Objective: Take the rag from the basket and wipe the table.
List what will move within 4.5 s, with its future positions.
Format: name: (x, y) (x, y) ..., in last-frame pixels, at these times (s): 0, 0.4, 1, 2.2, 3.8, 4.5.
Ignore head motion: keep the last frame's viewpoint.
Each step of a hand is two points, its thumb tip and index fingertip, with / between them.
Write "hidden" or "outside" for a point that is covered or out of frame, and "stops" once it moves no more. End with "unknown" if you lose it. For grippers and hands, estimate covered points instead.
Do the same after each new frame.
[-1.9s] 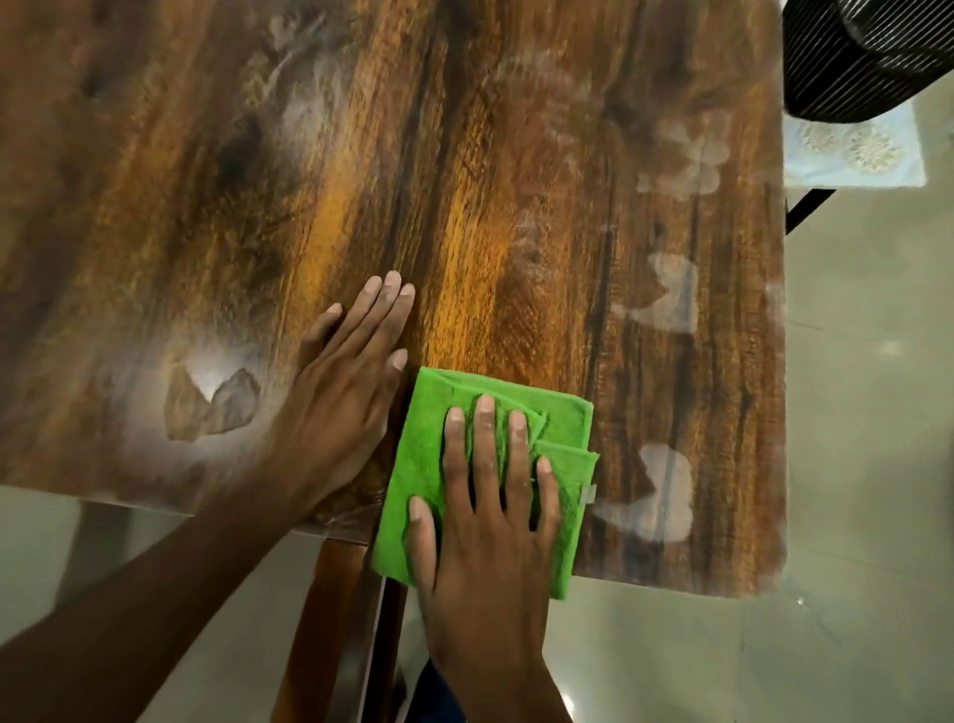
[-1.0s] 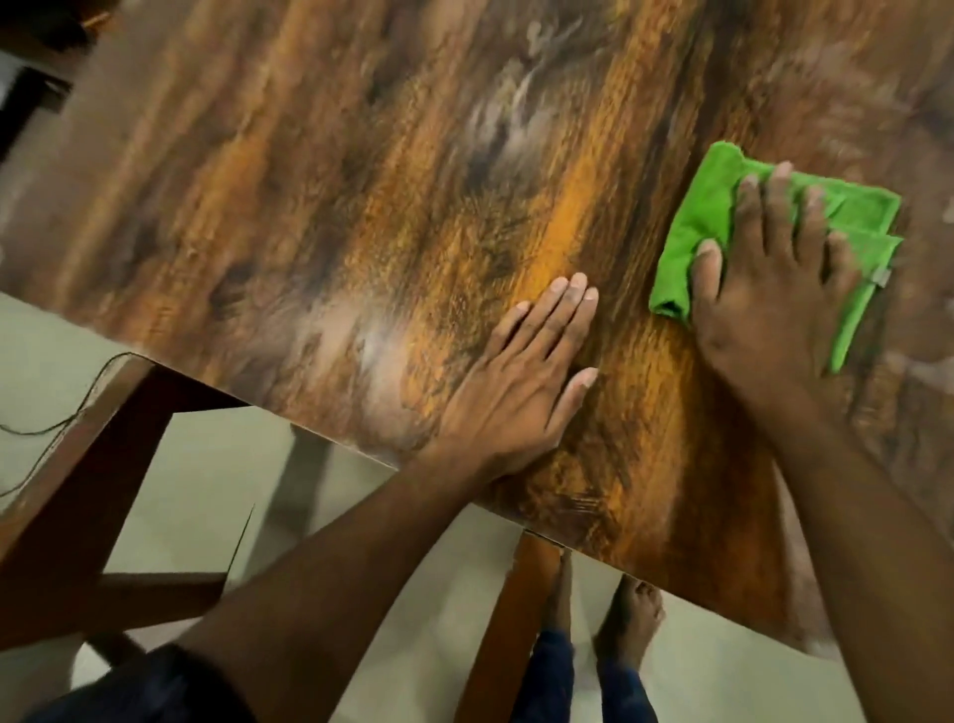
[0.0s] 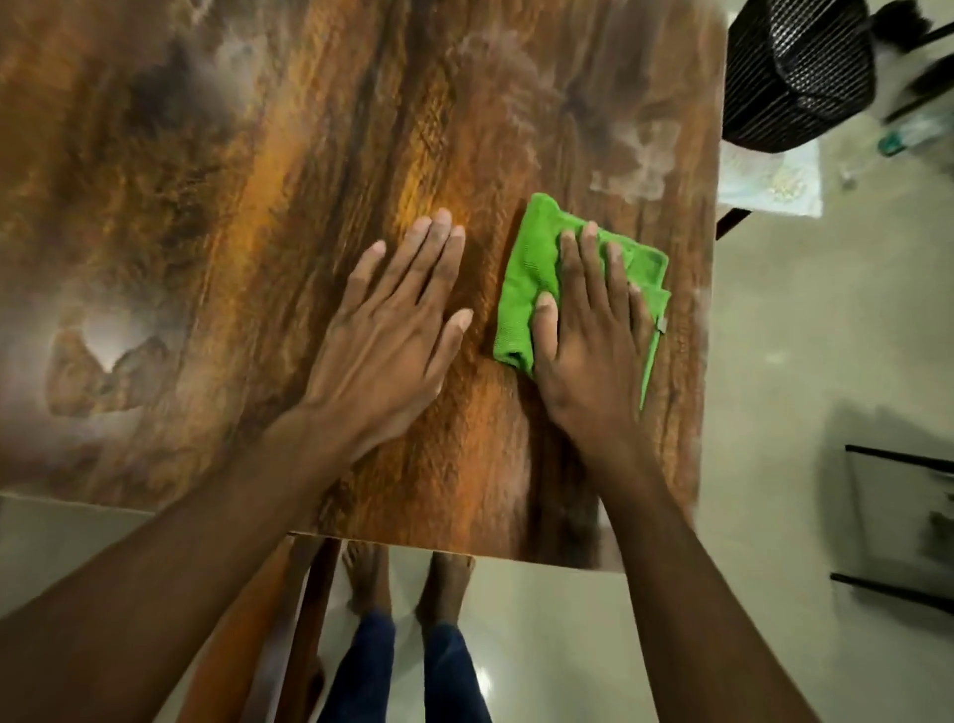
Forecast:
green cloth rag: (581, 295) (591, 456) (615, 266) (619, 283) (606, 117) outside
left hand: (460, 308)/(450, 226) (459, 304)/(447, 227) (459, 306)/(448, 227) (459, 309)/(448, 234) (511, 234)/(469, 156) (572, 168)/(511, 134)
right hand: (553, 301)/(578, 242) (558, 475)/(582, 399) (586, 279)/(613, 218) (574, 305)/(590, 226) (603, 145)/(552, 101) outside

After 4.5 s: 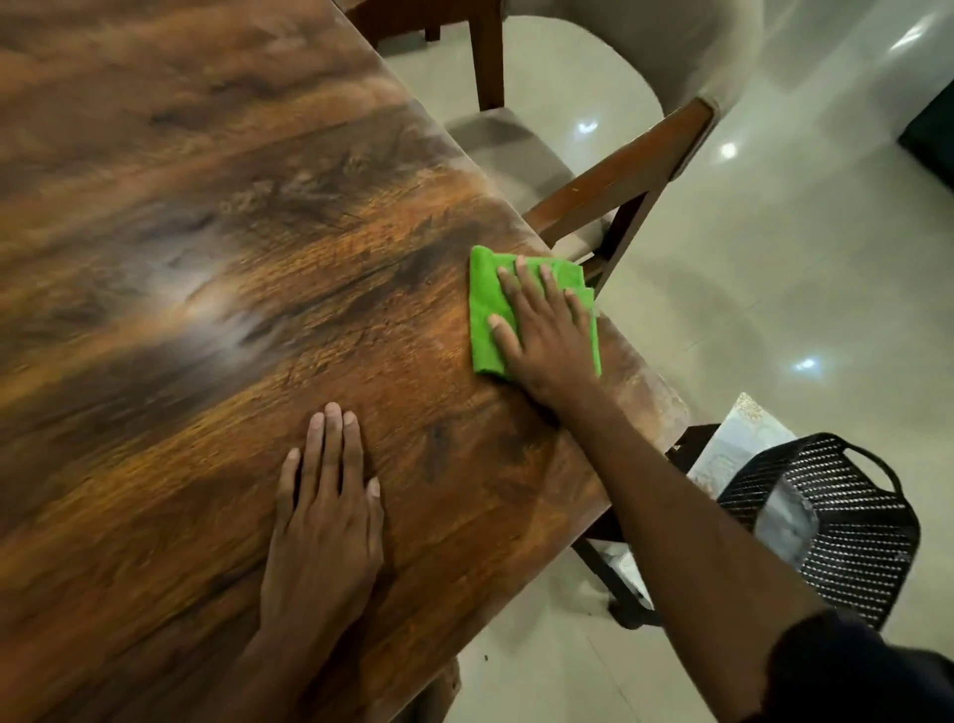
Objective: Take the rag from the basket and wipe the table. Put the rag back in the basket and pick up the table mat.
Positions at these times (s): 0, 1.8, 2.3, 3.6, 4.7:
green cloth rag: (532, 313) hidden hidden outside (797, 527)
right hand: (495, 317)/(505, 272) outside unknown

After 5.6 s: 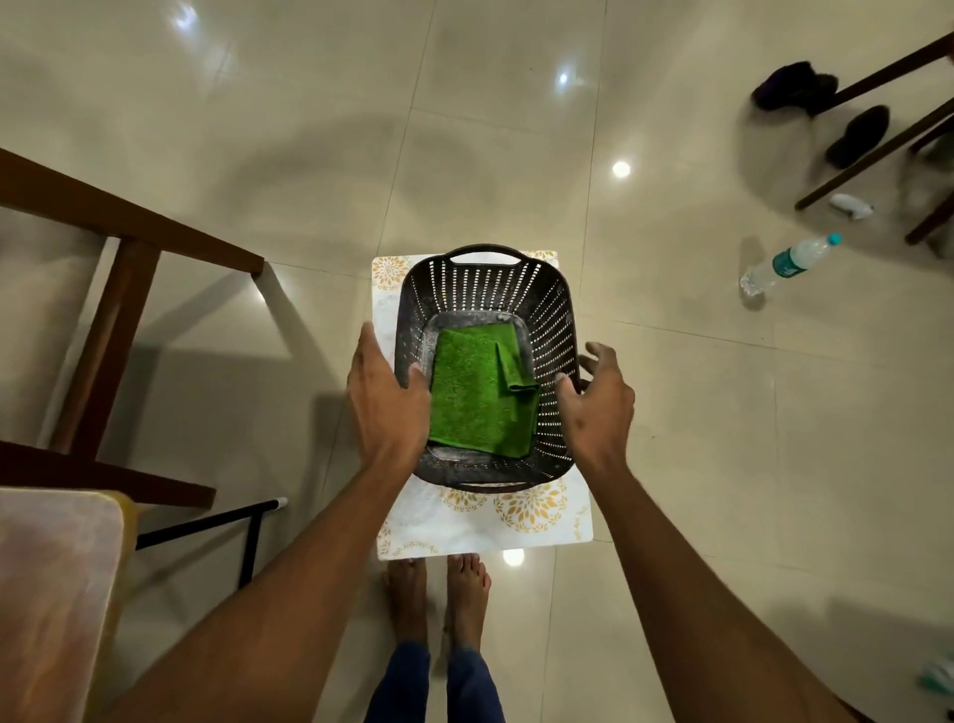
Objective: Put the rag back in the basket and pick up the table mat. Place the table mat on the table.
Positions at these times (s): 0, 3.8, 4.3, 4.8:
white floral table mat: (480, 410) outside hidden hidden

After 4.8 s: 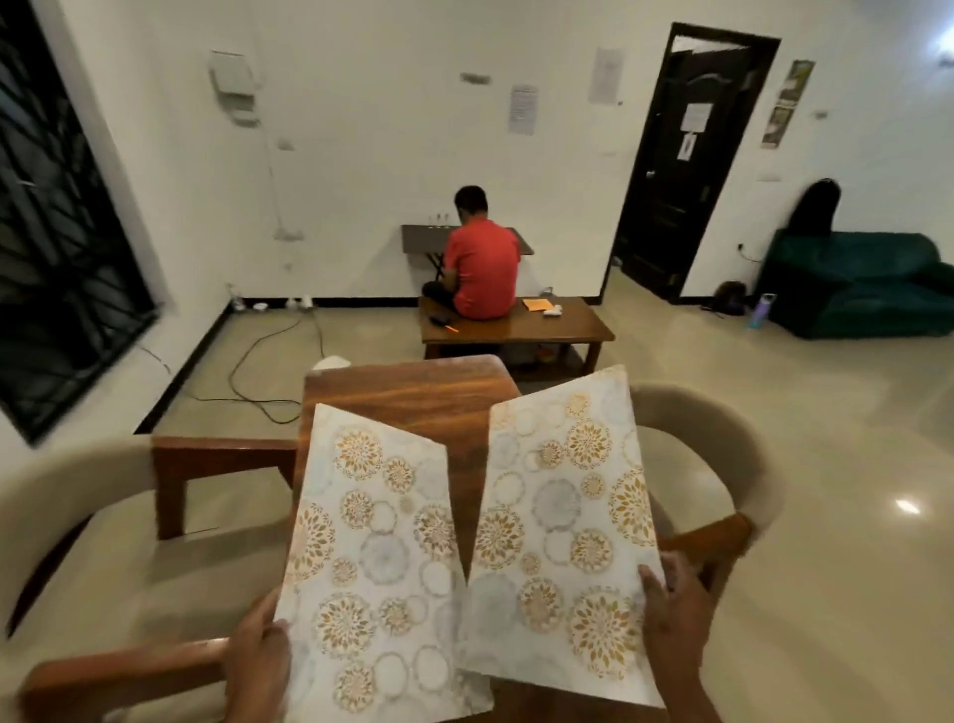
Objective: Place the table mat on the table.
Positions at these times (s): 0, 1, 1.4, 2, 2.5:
white floral table mat: (563, 537) (498, 470) stops
white floral table mat: (373, 566) (367, 492) (368, 497) (377, 490) (382, 489)
left hand: (287, 627)/(300, 590) (312, 515)/(312, 499) (314, 518)/(317, 499) (423, 515)/(405, 488) (427, 513)/(408, 486)
right hand: (645, 567)/(648, 566) (542, 465)/(548, 463) (543, 471)/(546, 469) (489, 494)/(492, 473) (492, 490)/(494, 470)

